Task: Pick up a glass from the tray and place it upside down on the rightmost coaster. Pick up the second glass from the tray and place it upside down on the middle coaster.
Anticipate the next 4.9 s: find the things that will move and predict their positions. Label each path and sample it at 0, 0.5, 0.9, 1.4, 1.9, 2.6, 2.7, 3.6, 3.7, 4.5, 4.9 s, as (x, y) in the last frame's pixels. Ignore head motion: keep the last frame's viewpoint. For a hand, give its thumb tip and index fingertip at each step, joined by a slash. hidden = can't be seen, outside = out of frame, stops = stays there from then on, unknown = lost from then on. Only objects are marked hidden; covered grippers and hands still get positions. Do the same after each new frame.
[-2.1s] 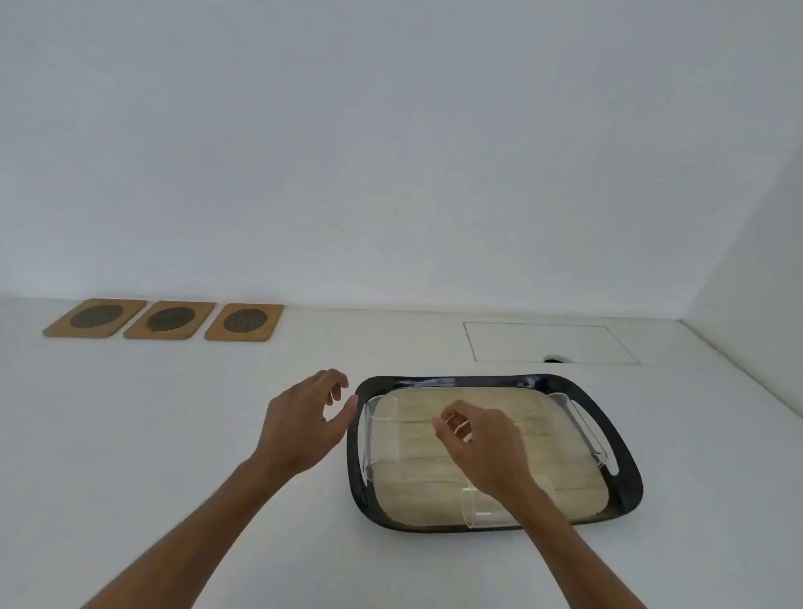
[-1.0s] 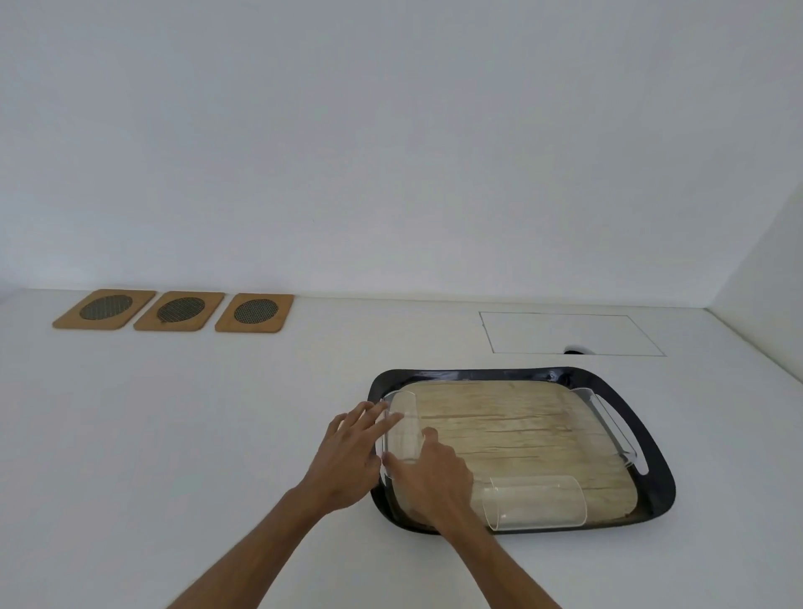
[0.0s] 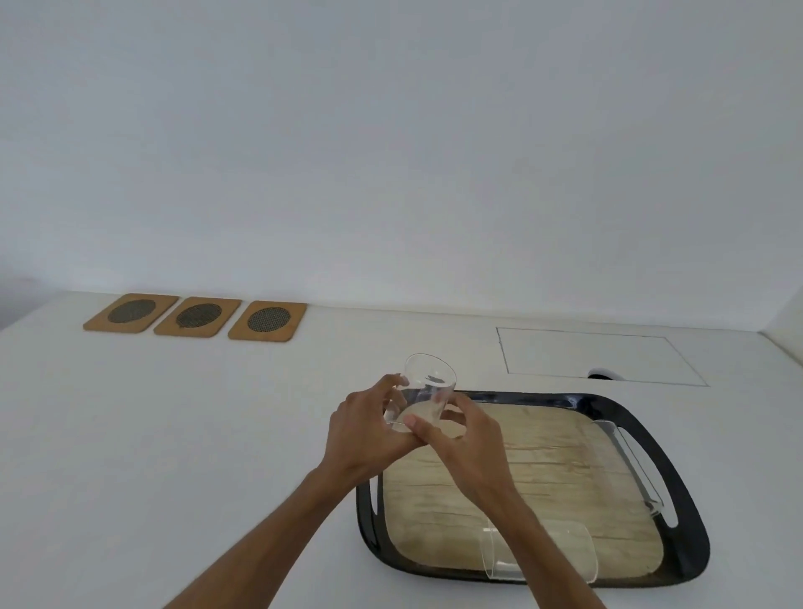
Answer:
clear drinking glass: (422, 393) (375, 395) (326, 373) (292, 349) (275, 308) (266, 300) stops
left hand: (433, 427)/(409, 383) (385, 416)/(360, 375) (322, 402)/(306, 355) (232, 411)/(226, 382) (201, 396)/(203, 371) (207, 400)/(204, 371) (209, 401)/(205, 371) (208, 400)/(205, 372) (207, 402)/(205, 373) (326, 443)/(324, 424) (434, 488)/(430, 453)
right hand: (405, 417)/(422, 401) (346, 407)/(375, 376) (291, 384)/(327, 356) (254, 357)/(292, 337) (246, 318)/(282, 304) (243, 308)/(276, 292) (243, 307)/(275, 293) (263, 296)/(276, 307) (275, 302)/(282, 322) (401, 402)/(412, 411) (524, 471)/(537, 470)

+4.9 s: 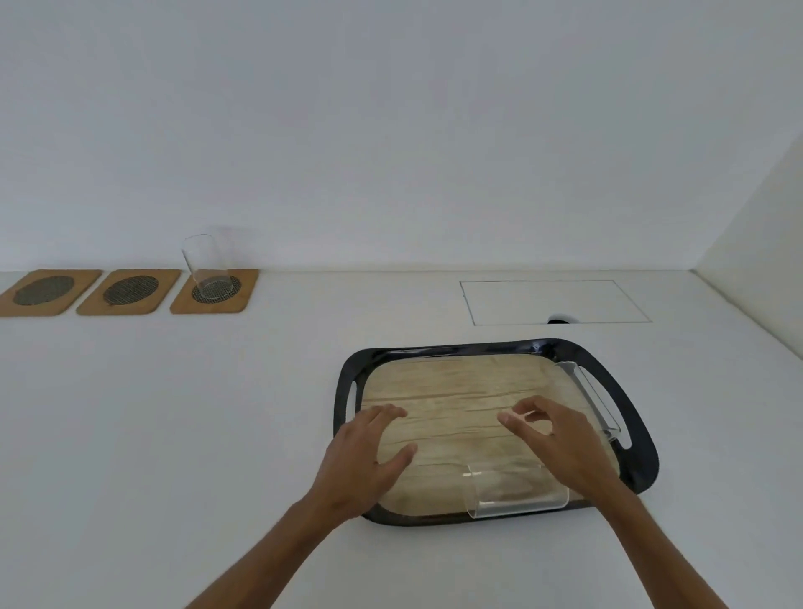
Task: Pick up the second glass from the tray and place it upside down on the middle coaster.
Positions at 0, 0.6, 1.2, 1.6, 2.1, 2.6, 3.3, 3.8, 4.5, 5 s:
clear drinking glass: (516, 488) (521, 487) (511, 413) (461, 386) (404, 407) (254, 381) (154, 320) (128, 274) (125, 264) (118, 265)
left hand: (416, 444)/(408, 410) (519, 520)/(495, 449) (523, 470)/(492, 414) (487, 441)/(461, 395) (433, 454)/(400, 401) (215, 454)/(206, 409) (48, 409)/(54, 381) (73, 375)/(71, 345) (76, 368)/(72, 338) (79, 369)/(72, 338)
right hand: (501, 417)/(511, 414) (535, 503)/(522, 463) (496, 438)/(509, 345) (445, 442)/(471, 362) (375, 449)/(396, 389) (222, 414)/(254, 367) (108, 340)/(160, 303) (100, 292)/(135, 267) (97, 278)/(134, 258) (85, 277)/(141, 248)

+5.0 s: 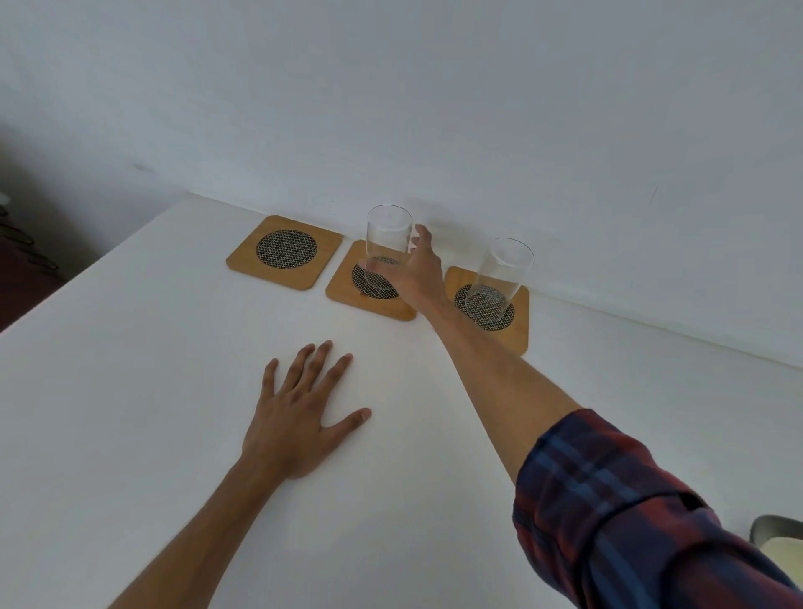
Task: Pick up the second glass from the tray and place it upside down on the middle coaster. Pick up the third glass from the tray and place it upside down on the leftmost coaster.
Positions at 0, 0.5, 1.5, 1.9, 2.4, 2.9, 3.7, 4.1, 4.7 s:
left hand: (363, 407)/(345, 349) (363, 412)/(346, 353) outside outside outside outside outside outside outside
right hand: (362, 262)/(415, 230) (469, 344)/(472, 341) outside outside outside outside outside outside unknown

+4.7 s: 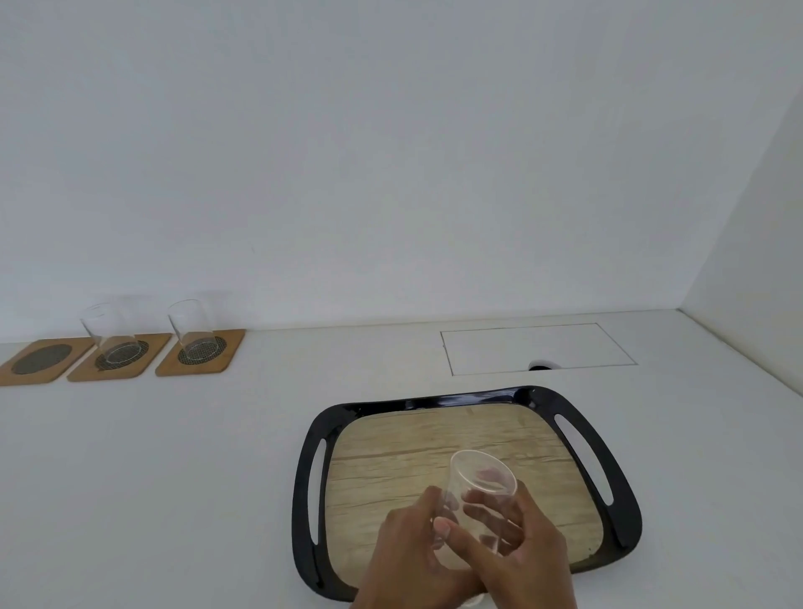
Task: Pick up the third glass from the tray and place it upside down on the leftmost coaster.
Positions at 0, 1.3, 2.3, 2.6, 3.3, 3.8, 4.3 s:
clear drinking glass: (474, 509) (214, 465) (5, 376) (3, 351) (10, 336) (12, 335) outside
left hand: (494, 565)/(467, 522) (222, 535)/(225, 465) outside outside outside stops
right hand: (444, 564)/(472, 478) (157, 501)/(260, 423) outside/(42, 354) outside/(32, 340) outside/(35, 328) outside/(39, 323) outside

